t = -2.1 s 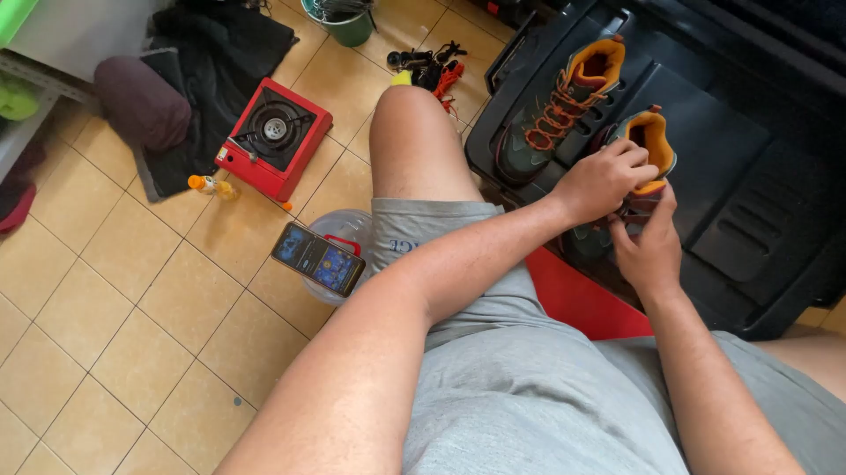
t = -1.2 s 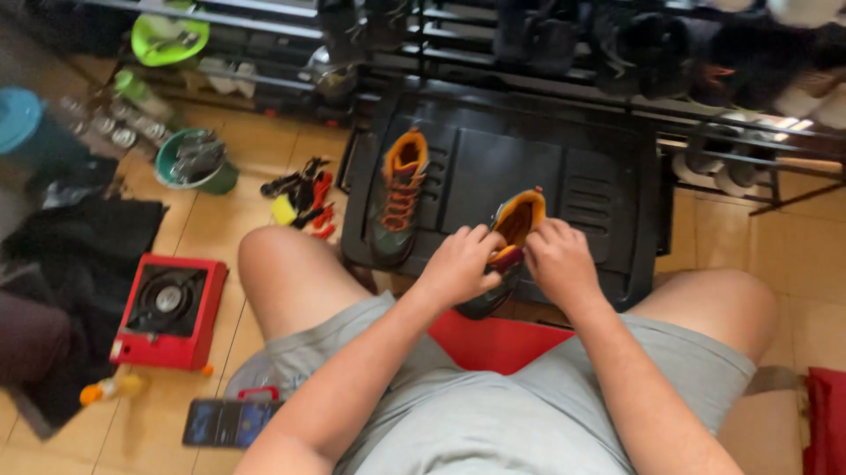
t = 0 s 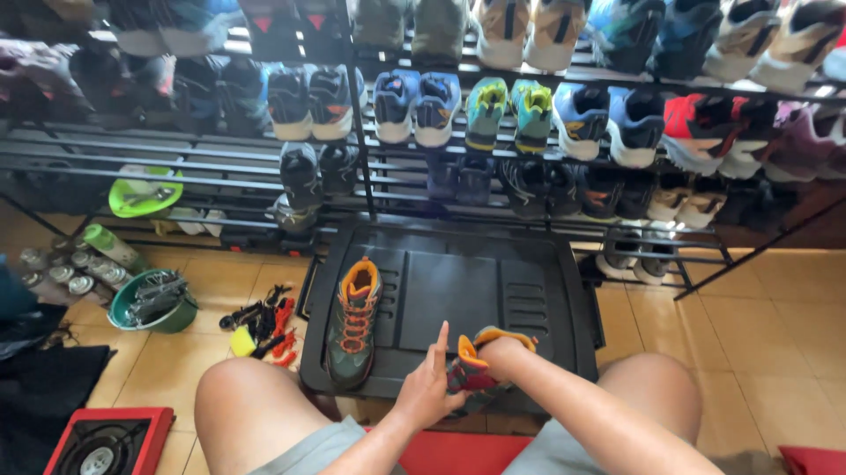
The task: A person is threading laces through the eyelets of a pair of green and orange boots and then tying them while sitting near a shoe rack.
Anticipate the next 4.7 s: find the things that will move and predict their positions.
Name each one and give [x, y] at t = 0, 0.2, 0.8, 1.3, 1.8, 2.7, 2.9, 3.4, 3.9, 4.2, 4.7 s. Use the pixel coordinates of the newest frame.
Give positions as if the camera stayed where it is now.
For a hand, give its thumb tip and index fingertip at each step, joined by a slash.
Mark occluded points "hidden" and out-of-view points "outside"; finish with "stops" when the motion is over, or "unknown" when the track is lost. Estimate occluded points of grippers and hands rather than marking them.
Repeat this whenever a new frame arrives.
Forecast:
green and orange hiking boot: [478, 373] [478, 374] [455, 337] [459, 351] [462, 349] [457, 320] [461, 309] [472, 304] stops
orange patterned shoelace: hidden hidden [524, 310] hidden hidden hidden hidden [477, 328] [462, 328] [462, 328] [459, 333]
left hand: [467, 395]/[443, 324] [469, 418]/[453, 335] [473, 377]/[424, 326] [445, 332]/[453, 303] [449, 319]/[456, 291] [453, 343]/[435, 311] [460, 334]/[440, 297] [457, 341]/[444, 314] [448, 335]/[445, 316] [456, 327]/[457, 320] [459, 336]/[454, 330]
right hand: [488, 379]/[477, 370] [478, 379]/[476, 373] [526, 322]/[526, 320] [476, 344]/[467, 303] [470, 336]/[473, 309] [467, 332]/[468, 322] [463, 348]/[476, 325] [475, 324]/[472, 337] [465, 338]/[458, 332] [472, 332]/[461, 333] [465, 332]/[459, 337]

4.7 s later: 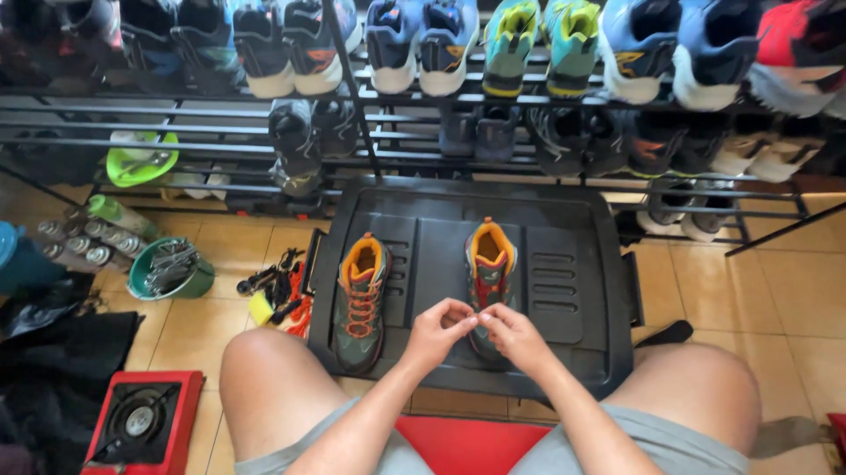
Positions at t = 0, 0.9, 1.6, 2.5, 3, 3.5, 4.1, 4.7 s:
right hand: [484, 314]/[477, 320] [479, 326]/[480, 338] [484, 321]/[480, 337] [478, 322]/[475, 317] [483, 313]/[475, 324] [486, 313]/[477, 316] [489, 310]/[482, 326] [478, 325]/[474, 311]

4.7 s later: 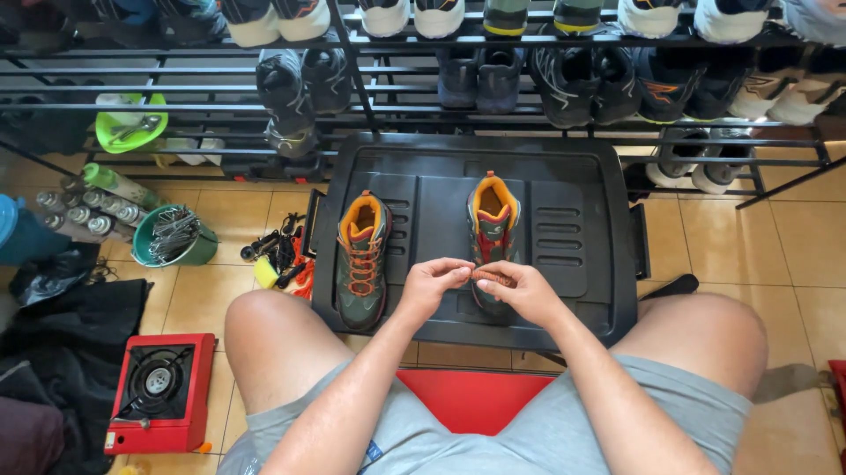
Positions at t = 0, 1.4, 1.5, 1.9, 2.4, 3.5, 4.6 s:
orange patterned shoelace: [488, 277] [459, 265] [453, 257] [478, 292] [475, 265] [446, 269] [402, 277]
left hand: [471, 270]/[471, 262] [401, 236]/[402, 244] [363, 230]/[368, 242] [452, 284]/[447, 246] [421, 258]/[433, 260] [485, 303]/[488, 270] [489, 299]/[487, 290]
right hand: [477, 284]/[474, 270] [492, 279]/[488, 284] [514, 274]/[511, 279] [505, 292]/[499, 295] [538, 282]/[531, 289] [510, 292]/[516, 291] [492, 289]/[493, 305]

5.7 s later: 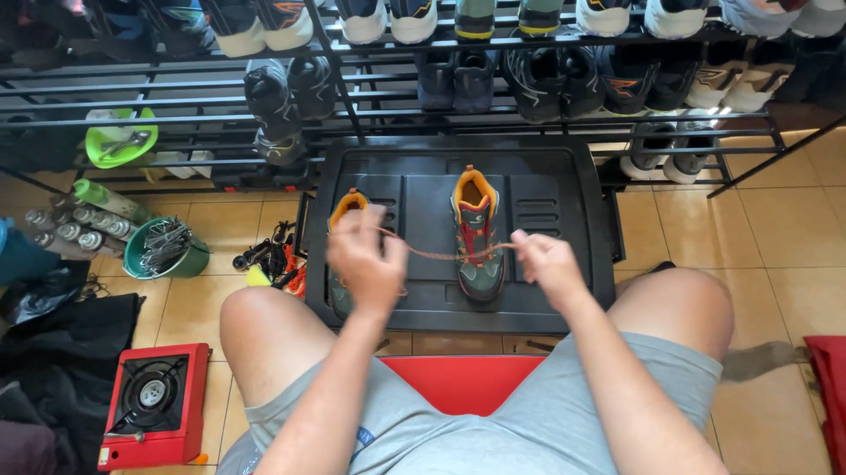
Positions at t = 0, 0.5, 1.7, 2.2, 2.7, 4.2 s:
orange patterned shoelace: [447, 256] [403, 248] stops
left hand: [387, 235]/[379, 208] [456, 270]/[452, 272] [474, 276]/[473, 272] [461, 270]/[457, 268] [464, 276]/[461, 272] [469, 284]/[466, 276]
right hand: [518, 233]/[517, 256] [484, 270]/[486, 281] [478, 273]/[476, 282] [491, 266]/[503, 249] [489, 274]/[493, 253] [477, 283]/[475, 278]

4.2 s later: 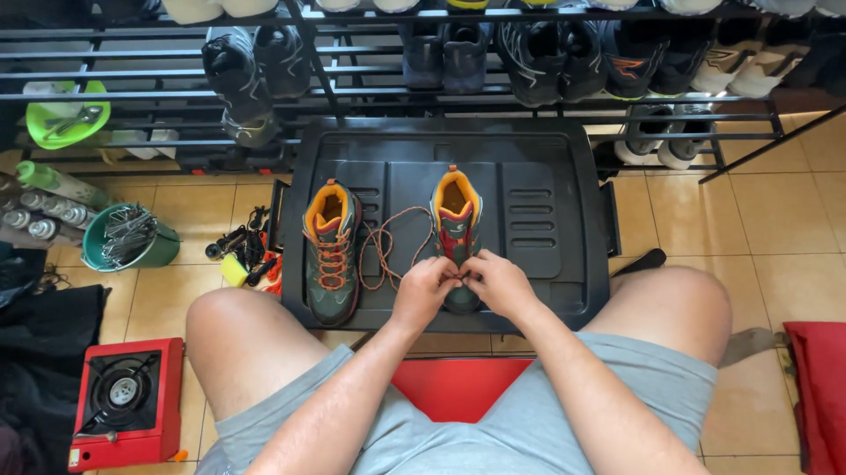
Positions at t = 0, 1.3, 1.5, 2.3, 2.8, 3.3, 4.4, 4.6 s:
orange patterned shoelace: [393, 247] [391, 245] [390, 247] [386, 256] [390, 258] [391, 255] [393, 270] [390, 273]
left hand: [459, 282]/[455, 275] [453, 282]/[455, 275] [454, 284]/[454, 277] [460, 300]/[452, 281] [459, 298]/[450, 283] [458, 297]/[450, 282] [446, 295]/[450, 279] [441, 302]/[445, 278]
right hand: [467, 282]/[465, 277] [467, 285]/[470, 283] [478, 279]/[482, 277] [472, 270]/[471, 269] [468, 285]/[470, 285] [461, 279]/[458, 280] [468, 292]/[471, 284] [471, 284]/[476, 286]

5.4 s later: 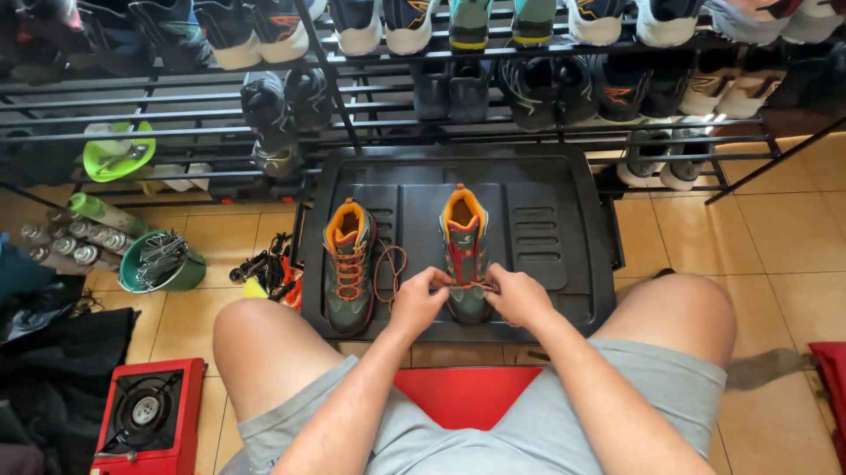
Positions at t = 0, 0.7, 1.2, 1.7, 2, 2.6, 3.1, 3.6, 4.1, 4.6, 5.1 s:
orange patterned shoelace: [436, 284] [450, 288] [471, 288] [465, 291] [465, 286] [440, 257] [435, 264] [464, 270] [467, 277] stops
left hand: [445, 291]/[449, 283] [453, 294]/[455, 292] [444, 288]/[444, 288] [464, 292]/[464, 292] [461, 287]/[460, 286] [327, 236]/[328, 226] [330, 265]/[332, 223] [447, 270]/[450, 270] [454, 294]/[459, 296] [472, 296]/[477, 298] [473, 303]/[478, 305]
right hand: [488, 294]/[490, 284] [473, 290]/[478, 292] [568, 259]/[565, 262] [463, 301]/[464, 301] [459, 299]/[454, 294] [500, 275]/[501, 285] [496, 278]/[494, 270] unknown

